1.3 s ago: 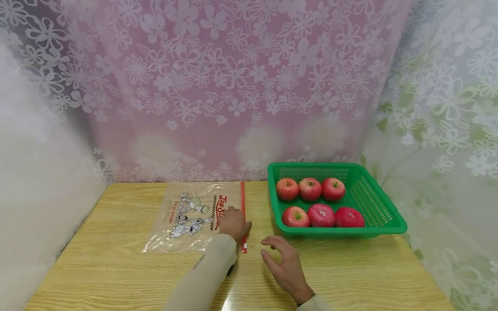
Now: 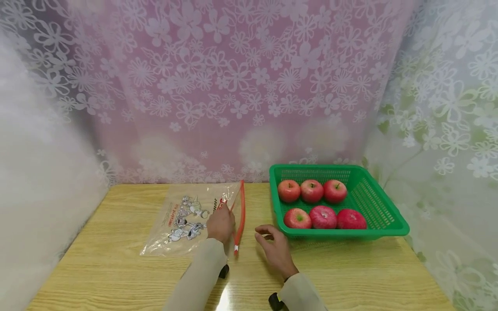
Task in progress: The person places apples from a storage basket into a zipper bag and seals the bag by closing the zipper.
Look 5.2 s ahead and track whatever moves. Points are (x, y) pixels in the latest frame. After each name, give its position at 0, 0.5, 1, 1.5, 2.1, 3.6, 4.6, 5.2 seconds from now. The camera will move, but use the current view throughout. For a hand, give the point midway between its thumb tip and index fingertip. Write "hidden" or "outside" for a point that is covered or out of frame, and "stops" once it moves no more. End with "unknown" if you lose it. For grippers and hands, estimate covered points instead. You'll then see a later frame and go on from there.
clear zipper bag with orange seal: (199, 219) (195, 224) (199, 226) (196, 227) stops
left hand: (235, 213) (232, 222) (233, 217) (233, 219) (221, 210) (219, 205) (223, 208) (223, 208)
right hand: (260, 230) (253, 221) (247, 223) (247, 224) (248, 223) (248, 223) (247, 220) (253, 221)

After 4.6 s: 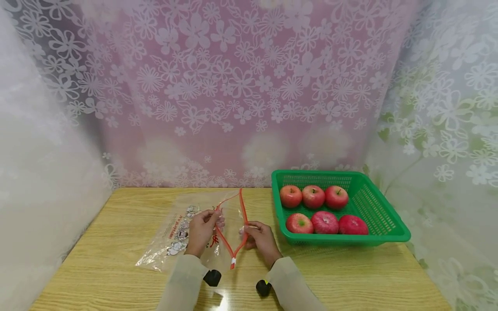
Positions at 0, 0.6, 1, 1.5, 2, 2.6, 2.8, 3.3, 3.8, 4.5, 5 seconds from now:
right hand: (249, 224) (255, 225) (257, 227) (289, 216) (328, 206) (352, 203) (355, 205) (357, 212) (357, 218) stops

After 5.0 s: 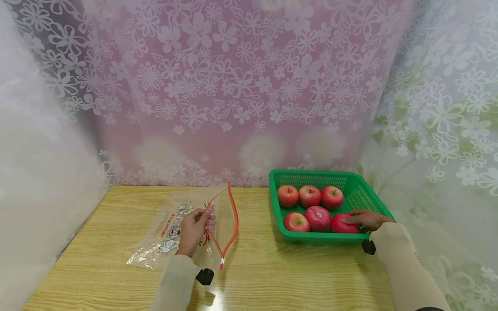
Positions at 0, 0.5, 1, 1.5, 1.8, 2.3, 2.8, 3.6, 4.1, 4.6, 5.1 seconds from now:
deep red apple: (345, 225) (345, 224) (342, 225) (339, 226) (340, 225) (339, 225) (339, 224) (341, 219) (334, 210) (316, 206) (287, 201)
right hand: (350, 218) (350, 217) (350, 218) (347, 219) (348, 219) (347, 217) (347, 216) (351, 208) (345, 200) (328, 193) (298, 189)

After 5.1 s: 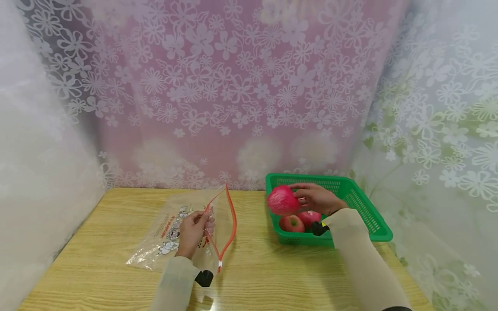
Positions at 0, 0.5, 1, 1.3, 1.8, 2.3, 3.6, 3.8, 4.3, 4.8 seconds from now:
deep red apple: (283, 201) (254, 206) (235, 214) (232, 218) (231, 220) (225, 228) (225, 228) (225, 228) (224, 226) (220, 215)
left hand: (216, 212) (216, 211) (218, 210) (219, 209) (219, 208) (216, 207) (214, 206) (214, 207) (212, 206) (205, 198)
right hand: (294, 191) (265, 195) (247, 202) (242, 206) (240, 211) (241, 210) (241, 225) (240, 227) (240, 226) (240, 209)

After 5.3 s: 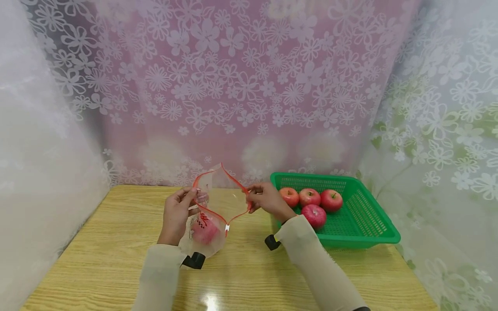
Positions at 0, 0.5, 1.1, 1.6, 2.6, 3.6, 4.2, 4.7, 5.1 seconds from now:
deep red apple: (205, 229) (205, 229) (209, 237) stops
right hand: (249, 194) (250, 193) (252, 199) (265, 195) (306, 191) (320, 197) (320, 206) (320, 209) (320, 211)

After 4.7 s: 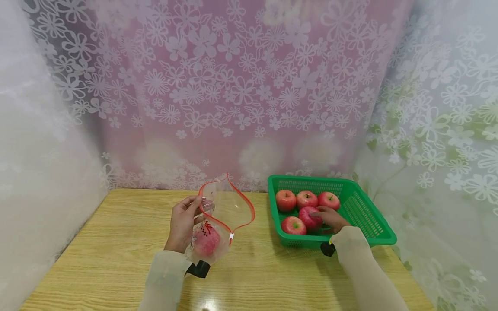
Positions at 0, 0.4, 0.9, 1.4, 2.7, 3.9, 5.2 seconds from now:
streaked pinkish-red apple: (310, 219) (309, 218) (310, 218) (312, 218) (307, 204) (283, 196) (243, 205)
right hand: (317, 211) (317, 213) (318, 213) (318, 212) (315, 197) (291, 187) (249, 195)

